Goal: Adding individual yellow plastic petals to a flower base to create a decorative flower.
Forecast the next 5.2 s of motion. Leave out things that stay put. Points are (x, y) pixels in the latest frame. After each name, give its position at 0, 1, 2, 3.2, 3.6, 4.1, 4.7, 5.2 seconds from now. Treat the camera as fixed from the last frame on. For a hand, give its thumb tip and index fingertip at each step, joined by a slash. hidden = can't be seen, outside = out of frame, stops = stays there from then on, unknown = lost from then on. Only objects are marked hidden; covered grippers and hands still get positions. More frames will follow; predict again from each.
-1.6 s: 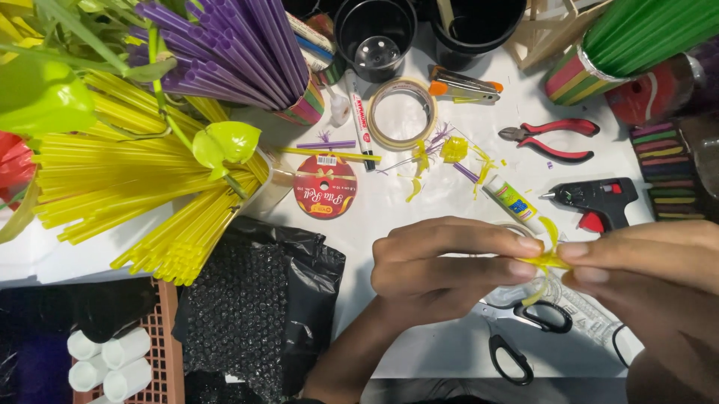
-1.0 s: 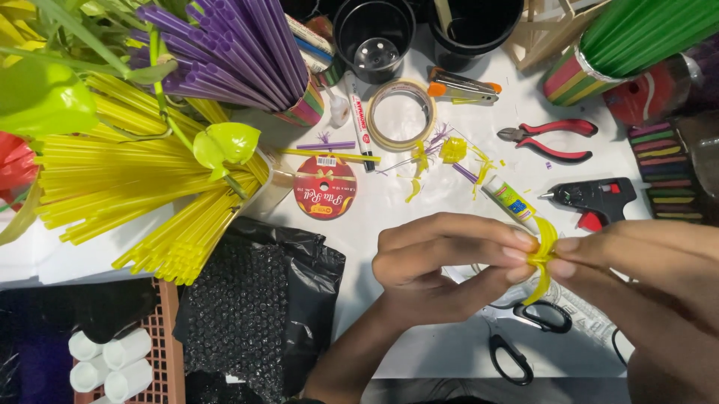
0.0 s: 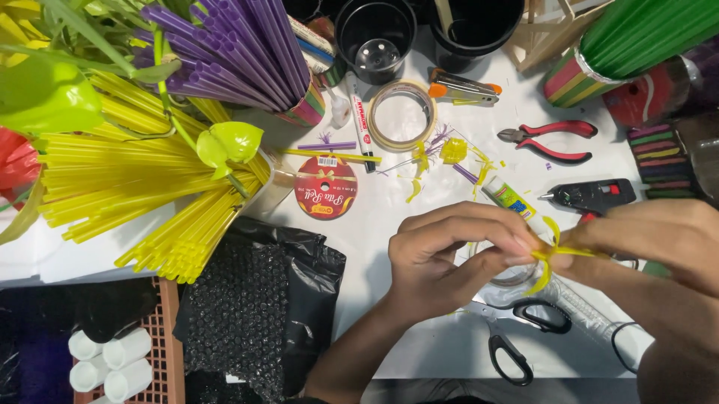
yellow plastic flower: (545, 255) (542, 260) (533, 256) (446, 225) (473, 240) (498, 267) (514, 258) (505, 268)
yellow plastic petal: hidden hidden hidden hidden hidden (605, 252) (606, 231) (584, 239)
left hand: (524, 252)/(521, 247) (509, 256)/(466, 246) (521, 247)/(463, 236) (428, 212)/(375, 202) (459, 227)/(410, 203) (483, 255)/(436, 218) (485, 251)/(469, 222) (493, 256)/(477, 230)
right hand: (594, 283)/(553, 254) (603, 336)/(559, 271) (541, 277)/(548, 265) (474, 203)/(467, 191) (470, 196)/(485, 206) (594, 273)/(589, 257) (599, 258)/(557, 238) (518, 282)/(528, 246)

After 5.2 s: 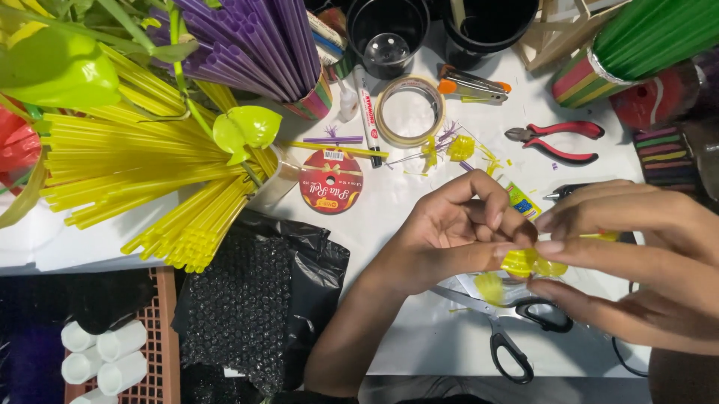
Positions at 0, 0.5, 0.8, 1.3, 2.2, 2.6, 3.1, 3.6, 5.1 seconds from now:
yellow plastic flower: (519, 265) (526, 248) (551, 233) (553, 269) (554, 271) (538, 277) (557, 273) (559, 264) (558, 255)
yellow plastic petal: (601, 237) (611, 239) (648, 266) (623, 274) (593, 284) (581, 286) (581, 286) (617, 287) hidden
left hand: (506, 253)/(490, 227) (509, 254)/(496, 220) (532, 261)/(533, 236) (525, 272)/(524, 252) (528, 274)/(526, 254) (517, 290)/(515, 264) (528, 282)/(527, 252) (540, 273)/(534, 249) (543, 259)/(540, 249)
right hand: (530, 279)/(545, 243) (545, 266)/(549, 238) (558, 264)/(564, 243) (612, 269)/(603, 292) (598, 303)/(607, 278) (582, 304)/(599, 287) (598, 324)/(589, 283) (582, 299)/(589, 282) (581, 293)/(575, 266)

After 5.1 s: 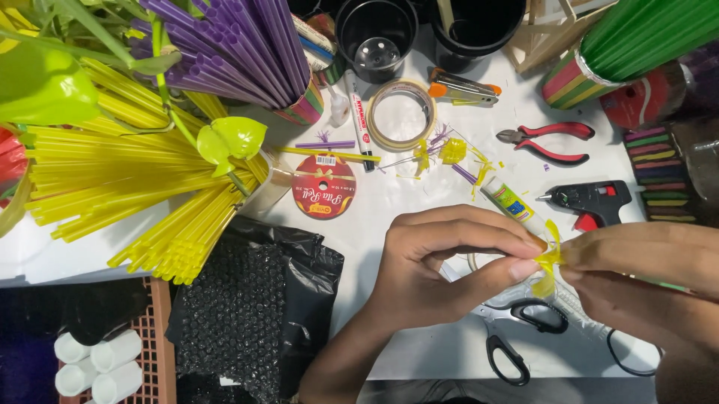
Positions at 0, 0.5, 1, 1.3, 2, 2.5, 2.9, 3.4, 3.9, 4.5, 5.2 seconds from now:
yellow plastic flower: (548, 259) (541, 249) (537, 231) (532, 234) (531, 245) (535, 258) (529, 261) (529, 260) (526, 253) (526, 239) (528, 232)
yellow plastic petal: hidden hidden (559, 240) (558, 243) (587, 257) (587, 281) (575, 283) (580, 283) (578, 275) (583, 260) (589, 236)
left hand: (534, 263)/(530, 253) (535, 260)/(530, 247) (530, 250)/(526, 237) (538, 252)/(523, 237) (519, 256)/(521, 238) (506, 260)/(527, 244) (499, 257)/(529, 246) (513, 257)/(528, 244) (512, 259)/(526, 241) (526, 262)/(527, 247) (515, 243)/(518, 238)
right hand: (573, 295)/(567, 268) (574, 287)/(576, 265) (577, 277)/(562, 243) (574, 275)/(544, 235) (573, 265)/(565, 240) (560, 273)/(571, 257) (552, 274)/(557, 258) (549, 264)/(557, 256) (555, 261)/(555, 242) (558, 258)/(560, 233) (556, 227)/(568, 219)

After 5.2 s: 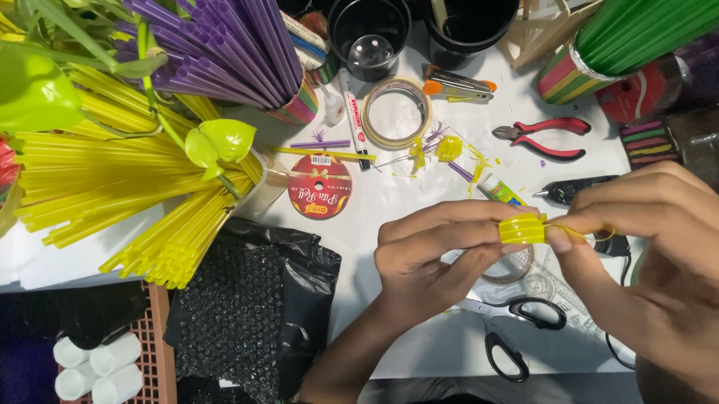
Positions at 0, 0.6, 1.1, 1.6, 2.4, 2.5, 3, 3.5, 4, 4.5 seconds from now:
yellow plastic flower: (522, 230) (524, 227) (524, 228) (523, 224) (526, 242) (531, 247) (526, 236) (520, 242) (517, 235) (516, 218)
yellow plastic petal: (584, 233) (586, 235) (583, 239) (562, 226) (591, 245) (593, 254) (575, 258) (578, 257) (569, 250) (570, 221)
left hand: (509, 242)/(512, 236) (515, 249)/(516, 240) (519, 254)/(520, 243) (512, 243)/(518, 236) (507, 252)/(498, 236) (510, 256)/(502, 238) (510, 256)/(497, 227) (512, 264)/(493, 234) (511, 257)/(494, 237) (512, 236)/(498, 220)
right hand: (551, 224)/(562, 216) (553, 241)/(559, 225) (561, 247)/(549, 226) (547, 237)/(546, 212) (566, 246)/(559, 233) (566, 255)/(561, 241) (556, 258)/(554, 236) (559, 261)/(553, 232) (555, 252)/(551, 231) (534, 232)/(538, 215)

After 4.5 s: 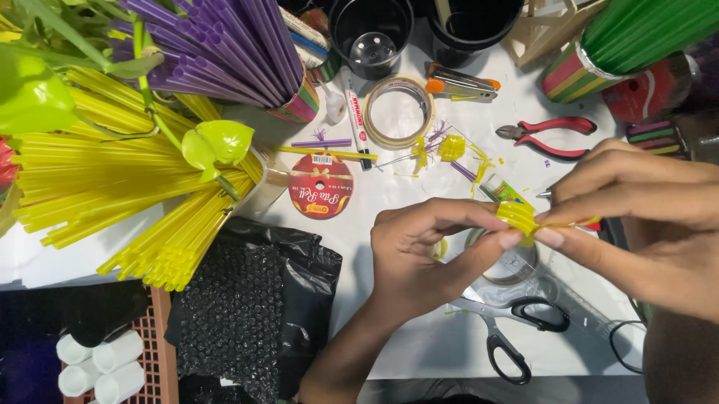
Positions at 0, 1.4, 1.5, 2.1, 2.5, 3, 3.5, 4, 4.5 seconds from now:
yellow plastic flower: (518, 220) (492, 182) (494, 183) (491, 181) (496, 185) (497, 186) (499, 190) (516, 204) (517, 204)
yellow plastic petal: (573, 223) (539, 178) (542, 179) (540, 178) (543, 186) (543, 187) (545, 189) (530, 215) (531, 218)
left hand: (514, 239)/(499, 222) (488, 195)/(476, 183) (489, 197)/(477, 185) (487, 196)/(475, 186) (493, 196)/(484, 189) (487, 196)/(486, 191) (490, 200)/(487, 194) (496, 216)/(479, 204) (497, 213)/(488, 208)
right hand: (536, 235)/(540, 217) (504, 185)/(520, 179) (504, 183)/(522, 180) (505, 176)/(523, 178) (509, 197)/(524, 189) (508, 198)/(522, 191) (509, 207)/(522, 193) (507, 225)/(538, 205) (518, 228)/(539, 212)

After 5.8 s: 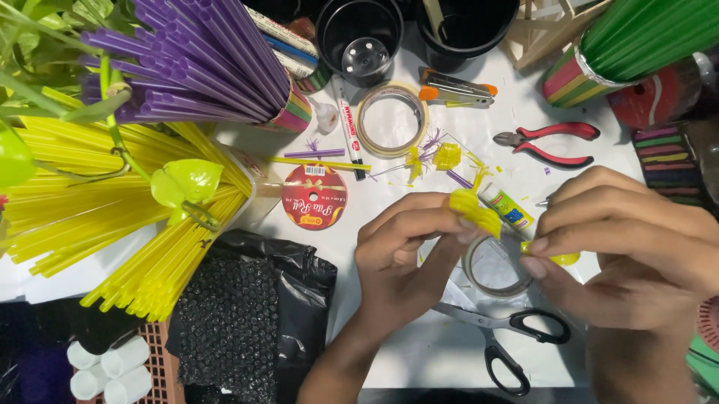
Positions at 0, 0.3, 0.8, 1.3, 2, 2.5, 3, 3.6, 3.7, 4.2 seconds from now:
yellow plastic flower: (475, 212) (449, 197) (454, 218) (439, 231) (451, 243) (443, 262) (435, 242) (432, 247) (429, 239) (426, 229)
yellow plastic petal: (555, 255) (536, 249) (542, 265) (523, 265) (522, 269) (535, 280) (530, 272) (542, 274) (540, 272) (531, 261)
left hand: (472, 231)/(464, 224) (434, 212)/(460, 217) (500, 256)/(495, 232) (498, 263)/(486, 241) (497, 269)/(495, 252) (496, 285)/(486, 267) (498, 270)/(488, 250) (492, 270)/(490, 258) (491, 270)/(477, 254) (499, 262)/(476, 246)
right hand: (513, 255)/(540, 244) (500, 251)/(520, 236) (530, 250)/(511, 240) (529, 281)/(533, 252) (531, 264)/(533, 256) (533, 285)/(539, 265) (531, 274)/(530, 253) (530, 285)/(547, 260) (532, 285)/(548, 260) (515, 274)/(528, 247)

